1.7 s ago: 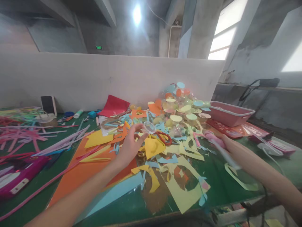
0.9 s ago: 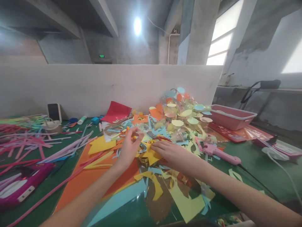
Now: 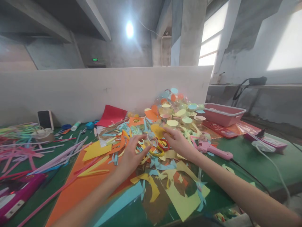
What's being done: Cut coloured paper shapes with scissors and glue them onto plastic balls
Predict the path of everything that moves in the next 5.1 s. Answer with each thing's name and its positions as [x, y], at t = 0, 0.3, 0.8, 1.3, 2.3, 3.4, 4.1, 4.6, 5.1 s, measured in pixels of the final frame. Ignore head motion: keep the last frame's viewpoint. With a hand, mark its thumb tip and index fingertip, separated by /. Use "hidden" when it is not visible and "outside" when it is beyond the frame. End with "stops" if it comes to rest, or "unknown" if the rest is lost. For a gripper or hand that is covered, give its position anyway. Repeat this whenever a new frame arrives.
small yellow paper piece: [158, 131] [155, 131] [151, 135] [151, 138] [150, 137] [149, 136] [149, 137] [152, 139] [154, 141]
left hand: [150, 145]/[147, 138] [150, 146]/[148, 140] [150, 146]/[148, 140] [149, 146]/[147, 139] [147, 143]/[146, 138] [147, 142]/[145, 137] [146, 140]/[145, 140] stops
right hand: [164, 133]/[157, 132] [162, 136]/[154, 134] [160, 141]/[150, 136] [156, 144]/[149, 137] [153, 157]/[147, 137] [151, 160]/[147, 134] [153, 151]/[151, 133] [154, 149]/[148, 135] [153, 154]/[149, 135]

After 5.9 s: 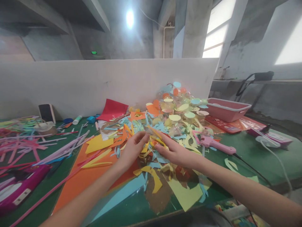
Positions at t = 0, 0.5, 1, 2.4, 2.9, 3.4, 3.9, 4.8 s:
clear plastic ball: [149, 136] [149, 136] [147, 134] [156, 140] [156, 140] [156, 139] [153, 138] [143, 129]
small yellow paper piece: [156, 135] [156, 135] [154, 131] [157, 135] [157, 135] [156, 134] [153, 133] [139, 127]
left hand: [150, 134]/[151, 136] [151, 134]/[151, 135] [150, 137]/[149, 129] [155, 143]/[155, 133] [155, 144]/[156, 133] [154, 143]/[155, 132] [153, 141]/[146, 125] [145, 133]/[137, 125]
right hand: [155, 147]/[151, 128] [156, 149]/[152, 129] [167, 124]/[153, 125] [165, 124]/[149, 129] [164, 124]/[148, 133] [152, 140]/[152, 138] [156, 141]/[153, 134] [156, 142]/[158, 136]

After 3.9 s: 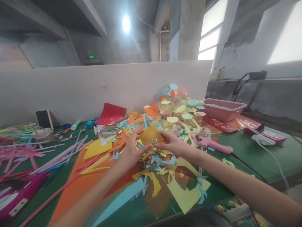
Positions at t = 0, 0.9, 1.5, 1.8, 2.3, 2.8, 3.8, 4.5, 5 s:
clear plastic ball: [151, 141] [141, 132] [145, 131] [142, 129] [134, 127] [133, 126] [136, 126] [139, 130] [138, 130]
small yellow paper piece: [151, 136] [137, 130] [141, 130] [138, 129] [130, 125] [130, 125] [134, 126] stops
scissors with yellow and red handles: hidden [155, 142] [159, 140] [159, 139] [161, 127] [162, 130] [162, 137] stops
left hand: [151, 144]/[144, 128] [143, 136]/[136, 128] [142, 135]/[138, 129] [140, 132]/[135, 126] [131, 126]/[125, 123] [131, 125]/[126, 124] [133, 125]/[130, 123] [135, 128]/[133, 123] [133, 126]/[131, 121]
right hand: [154, 144]/[151, 137] [155, 144]/[156, 138] [160, 145]/[164, 143] [161, 142]/[165, 143] [156, 132]/[159, 132] [155, 136]/[161, 138] [153, 142]/[159, 142] [155, 143]/[161, 144] [154, 141]/[162, 143]

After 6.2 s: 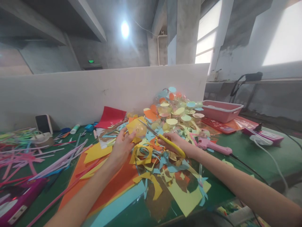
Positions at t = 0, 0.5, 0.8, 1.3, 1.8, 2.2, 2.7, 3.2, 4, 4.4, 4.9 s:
left hand: [137, 131]/[133, 126] [130, 129]/[125, 124] [135, 131]/[130, 125] [136, 131]/[130, 125] [136, 131]/[131, 125] [136, 131]/[131, 126] [132, 128]/[126, 124] [131, 128]/[127, 125] [133, 130]/[128, 127] [133, 130]/[128, 128] [136, 130]/[130, 126]

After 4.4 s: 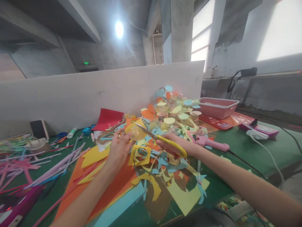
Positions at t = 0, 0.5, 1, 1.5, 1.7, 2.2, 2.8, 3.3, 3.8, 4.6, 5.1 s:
left hand: [129, 132]/[125, 130] [133, 132]/[127, 128] [131, 132]/[125, 123] [134, 134]/[128, 123] [134, 134]/[128, 123] [130, 131]/[125, 126] [132, 132]/[126, 126] [132, 132]/[127, 127] [130, 130]/[126, 124] [131, 132]/[127, 126] [131, 132]/[127, 128]

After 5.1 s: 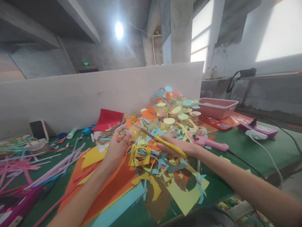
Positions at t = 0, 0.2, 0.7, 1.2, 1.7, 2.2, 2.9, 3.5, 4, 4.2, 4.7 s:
clear plastic ball: [134, 133] [135, 133] [135, 134] [134, 134] [137, 136] [134, 135] [133, 139] [147, 148] [155, 152] [157, 156] [153, 154]
small yellow paper piece: [134, 132] [135, 132] [135, 133] [134, 133] [137, 136] [134, 134] [133, 138] [147, 148] [155, 153] [157, 157] [153, 155]
left hand: [131, 132]/[127, 128] [133, 134]/[128, 128] [132, 132]/[129, 128] [132, 132]/[128, 128] [135, 136]/[131, 129] [131, 132]/[128, 129] [130, 132]/[130, 133] [146, 142]/[146, 142] [136, 136]/[136, 136] [134, 138]/[135, 137] [145, 156]/[148, 151]
right hand: [155, 148]/[161, 148] [155, 147]/[159, 148] [154, 145]/[165, 148] [156, 145]/[166, 143] [155, 149]/[162, 147] [158, 142]/[166, 142] [161, 138]/[162, 139] [153, 151]/[147, 139] [154, 157]/[151, 147] [154, 163]/[152, 153] [154, 162]/[151, 150]

